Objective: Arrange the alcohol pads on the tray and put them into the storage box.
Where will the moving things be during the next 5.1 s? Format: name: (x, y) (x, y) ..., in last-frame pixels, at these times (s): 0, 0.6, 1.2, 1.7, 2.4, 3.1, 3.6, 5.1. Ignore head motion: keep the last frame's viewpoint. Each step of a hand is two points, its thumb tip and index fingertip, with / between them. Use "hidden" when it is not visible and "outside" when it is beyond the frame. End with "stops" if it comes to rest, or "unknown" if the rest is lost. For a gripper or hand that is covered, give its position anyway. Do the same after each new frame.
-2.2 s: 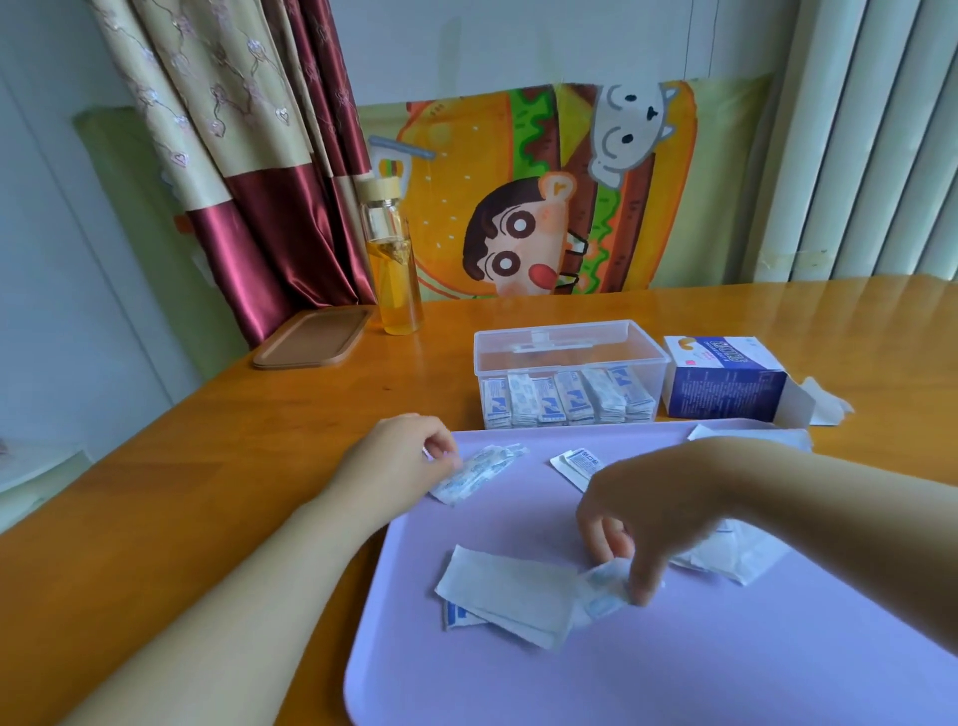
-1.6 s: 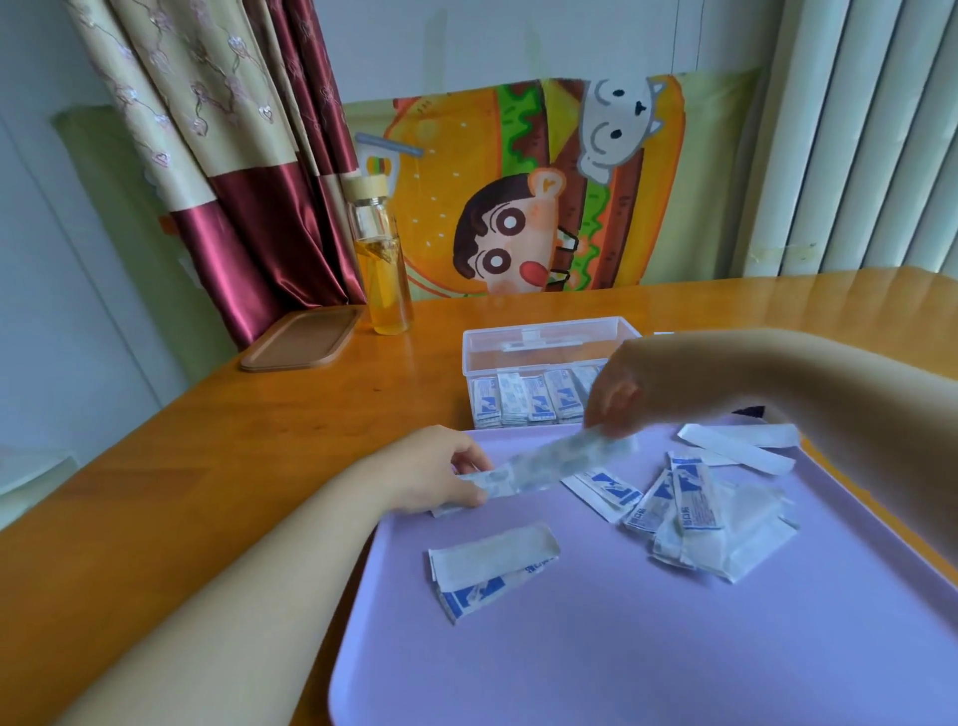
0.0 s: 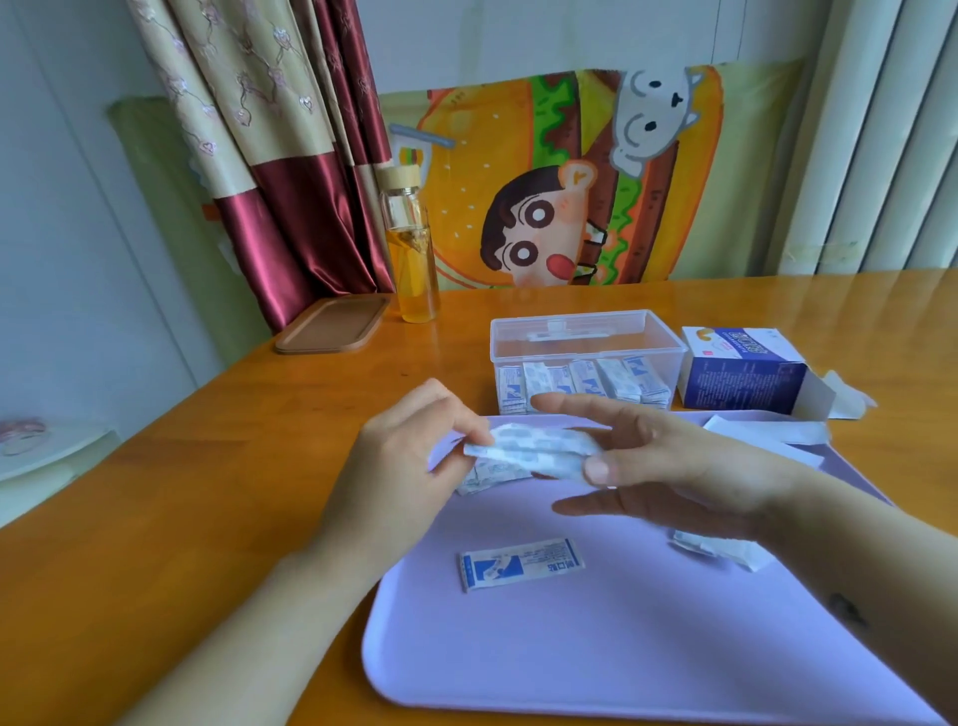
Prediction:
stack of pale patterned pads: (491, 476) (491, 476) (491, 476) (505, 473) (512, 443) (526, 452) (531, 347) (540, 367)
bunch of white-backed pads: (536, 451) (541, 473) (518, 410) (509, 459) hidden hidden hidden hidden
left hand: (476, 429)/(494, 431) (498, 463)/(495, 474) (432, 398)/(469, 393) (508, 484)/(497, 463) (489, 441)/(495, 443) (493, 444)/(514, 418) (521, 375)/(519, 389) (538, 349)/(530, 349)
right hand: (573, 493)/(526, 414) (545, 431)/(534, 445) (534, 416)/(532, 388) (521, 481)/(501, 436) (520, 463)/(530, 448) (533, 465)/(525, 450) (537, 352)/(534, 354) (532, 354)/(550, 354)

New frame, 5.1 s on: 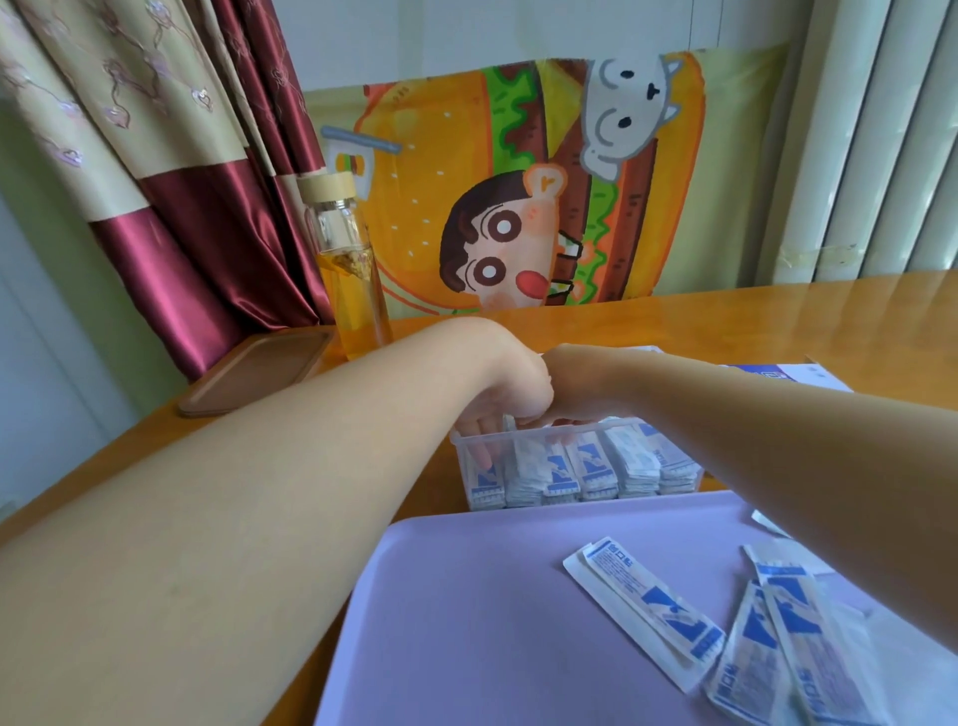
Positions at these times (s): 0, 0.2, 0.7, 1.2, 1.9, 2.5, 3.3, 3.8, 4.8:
blue and white pad: hidden hidden hidden hidden hidden outside outside (501, 599) (419, 583)
blue and white pad: (654, 599) (654, 599) (654, 599) (654, 599) (654, 599) (643, 606) (566, 629) (554, 589) (446, 585)
pale patterned pad: (630, 621) (630, 621) (630, 621) (630, 621) (630, 621) (643, 634) (576, 682) (562, 617) (575, 690)
left hand: (516, 410)/(504, 405) (514, 414)/(507, 405) (507, 401)/(507, 397) (514, 417)/(512, 383) (500, 371)/(513, 343) outside outside/(576, 711) (548, 563)/(575, 553) (455, 525)/(492, 524)
right hand: (508, 418)/(532, 411) (516, 421)/(524, 411) (513, 449)/(533, 440) (522, 436)/(528, 428) (556, 389)/(551, 390) (649, 649)/(689, 615) (589, 576)/(579, 592) (610, 556)/(587, 569) (598, 535)/(614, 535)

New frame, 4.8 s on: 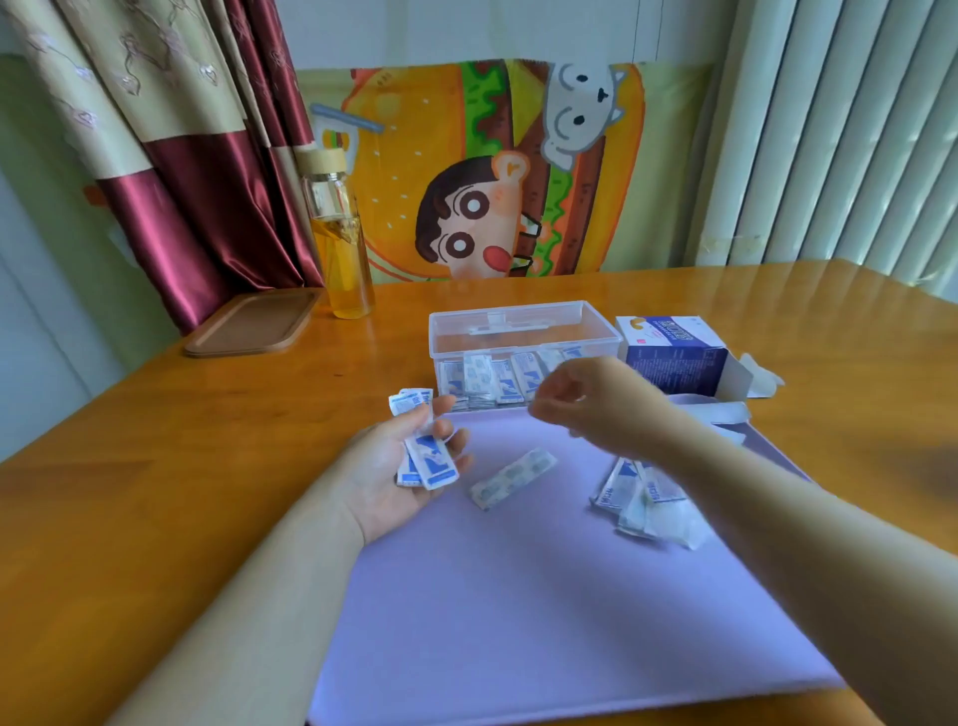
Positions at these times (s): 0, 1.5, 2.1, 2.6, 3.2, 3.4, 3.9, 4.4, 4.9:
blue and white pad: (410, 439) (440, 459) (442, 459) (442, 443) (446, 444) (444, 439) (467, 435) (471, 412) (451, 297)
blue and white pad: (427, 449) (452, 440) hidden hidden hidden hidden hidden hidden hidden
bunch of blue and white pads: (636, 485) (482, 381) (460, 412) (452, 424) (445, 440) (440, 435) (465, 428) (467, 409) (446, 292)
left hand: (434, 404)/(460, 401) (477, 407)/(496, 414) (453, 393)/(484, 403) (459, 402)/(486, 394) (472, 421)/(496, 421) (478, 412)/(480, 427) (503, 432)/(520, 443) (495, 416)/(514, 437) (471, 310)/(484, 338)
right hand: (528, 403)/(539, 406) (466, 392)/(459, 390) (468, 391)/(453, 367) (457, 405)/(444, 363) (437, 511)/(396, 363) (442, 507)/(400, 364) (469, 406)/(446, 408) (476, 404)/(448, 383) (451, 304)/(451, 297)

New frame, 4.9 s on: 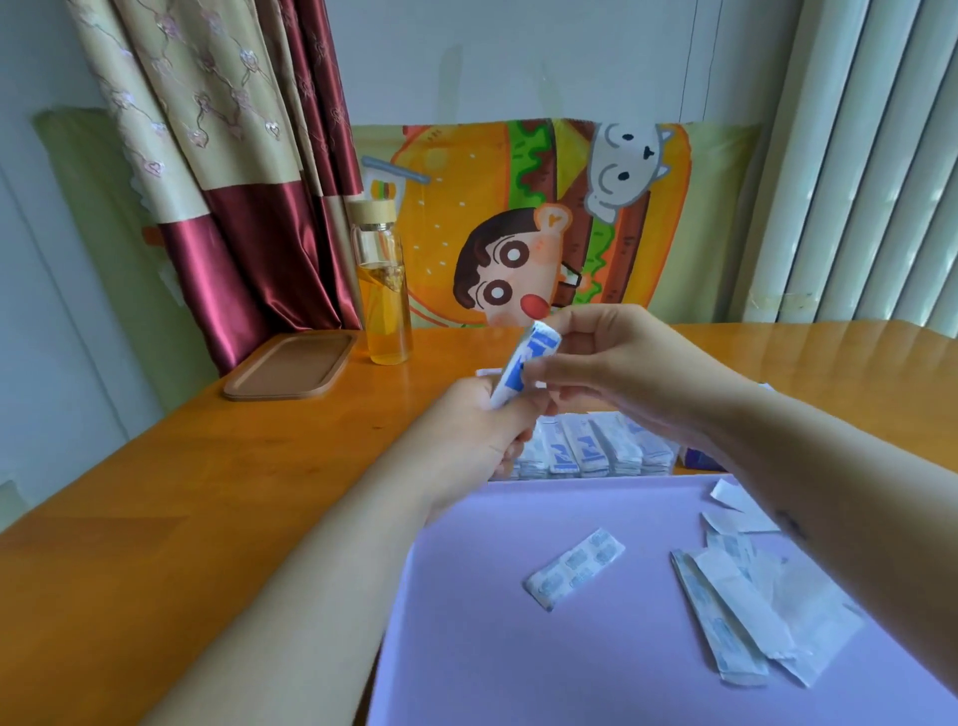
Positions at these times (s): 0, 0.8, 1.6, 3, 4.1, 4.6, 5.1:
blue and white pad: (522, 367) (505, 394) (500, 429) hidden hidden hidden hidden
pale patterned pad: (575, 567) (575, 567) (575, 567) (575, 567) (578, 566) (626, 570) (583, 560)
bunch of blue and white pads: (524, 365) (505, 394) (500, 429) hidden hidden hidden hidden
blue pad with white back: (744, 602) (744, 602) (744, 602) (744, 602) (708, 534) (634, 536) (621, 515)
left hand: (544, 381)/(555, 411) (482, 387)/(518, 405) (498, 398)/(505, 408) (507, 406)/(509, 411) (605, 576)/(579, 500) (625, 515)/(674, 515) (621, 523)/(630, 505)
right hand: (524, 375)/(524, 368) (503, 409)/(498, 404) (513, 422)/(537, 420) (516, 422)/(537, 432) (725, 580)/(695, 506) (664, 536)/(638, 546) (677, 491)/(636, 492)

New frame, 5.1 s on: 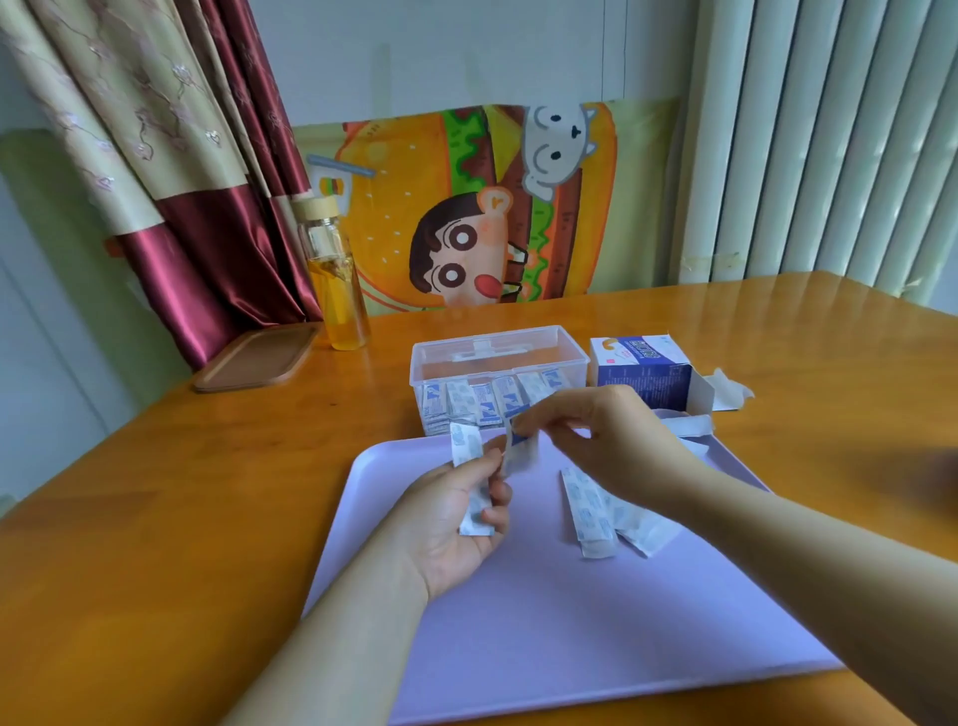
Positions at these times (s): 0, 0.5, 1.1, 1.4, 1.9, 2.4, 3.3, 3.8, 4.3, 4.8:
pale patterned pad: (472, 479) (356, 415) (370, 415) (375, 418) (380, 421) (380, 423) (403, 448) (443, 465) (400, 449) (428, 439)
blue pad with white back: (516, 448) (503, 326) (501, 379) (502, 398) (506, 399) (501, 408) hidden hidden hidden hidden
pale patterned pad: (588, 512) (588, 512) (588, 512) (588, 512) (588, 512) (588, 512) (601, 513) (484, 421) (447, 466) (443, 467)
blue and white pad: hidden hidden hidden hidden hidden hidden hidden hidden (407, 465) (440, 504)
left hand: (506, 449)/(515, 436) (377, 384)/(388, 373) (383, 381)/(396, 372) (388, 386)/(400, 375) (392, 392)/(403, 381) (392, 392)/(403, 381) (430, 425)/(441, 415) (478, 465)/(480, 458) (433, 437)/(438, 422) (449, 415)/(467, 442)
right hand: (548, 420)/(515, 424) (506, 310)/(499, 299) (501, 354)/(496, 352) (492, 375)/(492, 373) (485, 357)/(488, 369) (484, 376)/(497, 377) (561, 507)/(550, 442) (463, 408)/(468, 404) (429, 479)/(427, 478) (441, 473)/(432, 459)

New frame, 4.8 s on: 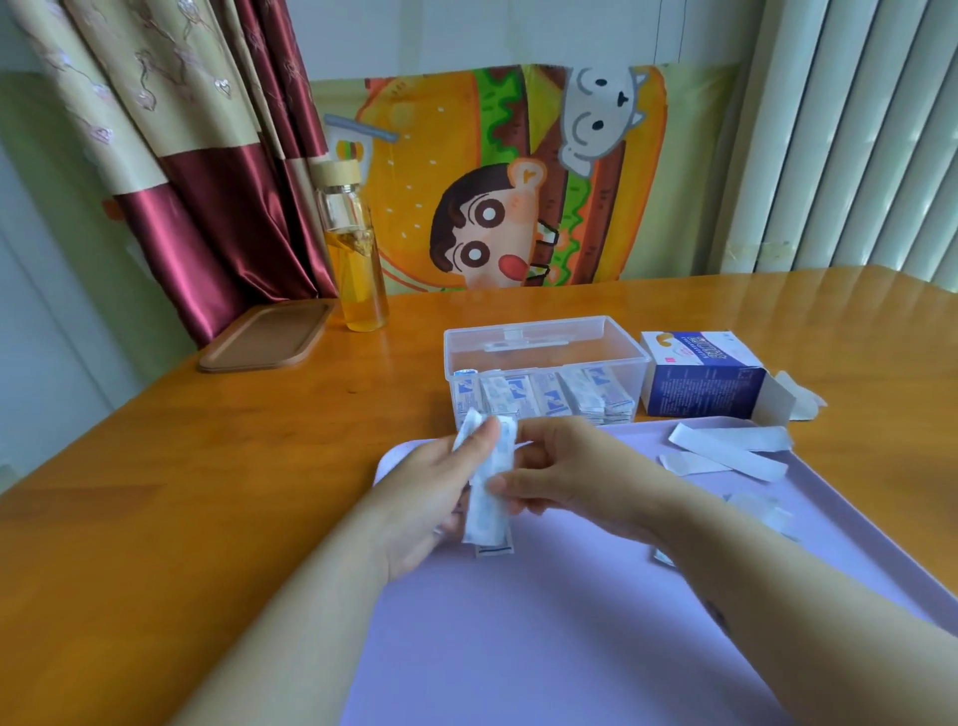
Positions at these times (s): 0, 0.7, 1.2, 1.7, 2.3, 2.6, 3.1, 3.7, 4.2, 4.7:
pale patterned pad: (465, 442) (446, 471) (458, 475) (452, 447) (424, 438) (453, 473) (444, 477) (457, 477) (453, 474) (461, 481)
pale patterned pad: (489, 481) (462, 481) (464, 484) (450, 448) (427, 438) (457, 474) (448, 484) (458, 488) (452, 483) (461, 490)
blue and white pad: hidden hidden (667, 519) (503, 441) (474, 538) stops
pale patterned pad: hidden (690, 527) (674, 521) (526, 448) (543, 430) (504, 459) (465, 462) (461, 468) (456, 464) (469, 461)
bunch of long white-backed pads: (728, 451) (728, 451) (728, 451) (728, 451) (728, 451) (728, 451) (728, 451) (670, 488) (672, 507) (549, 484)
left hand: (499, 421)/(517, 452) (486, 436)/(517, 447) (495, 441)/(521, 452) (511, 444)/(510, 434) (472, 453)/(457, 451) (498, 423)/(513, 434) (485, 432)/(480, 430) (492, 441)/(509, 427) (488, 436)/(508, 423) (509, 433)/(522, 437)
right hand: (489, 487)/(478, 471) (713, 525)/(642, 506) (638, 536)/(650, 516) (493, 425)/(533, 430) (540, 431)/(547, 424) (493, 467)/(495, 470) (650, 434)/(642, 425) (669, 499)/(644, 459) (659, 515)/(659, 487) (569, 435)/(576, 447)

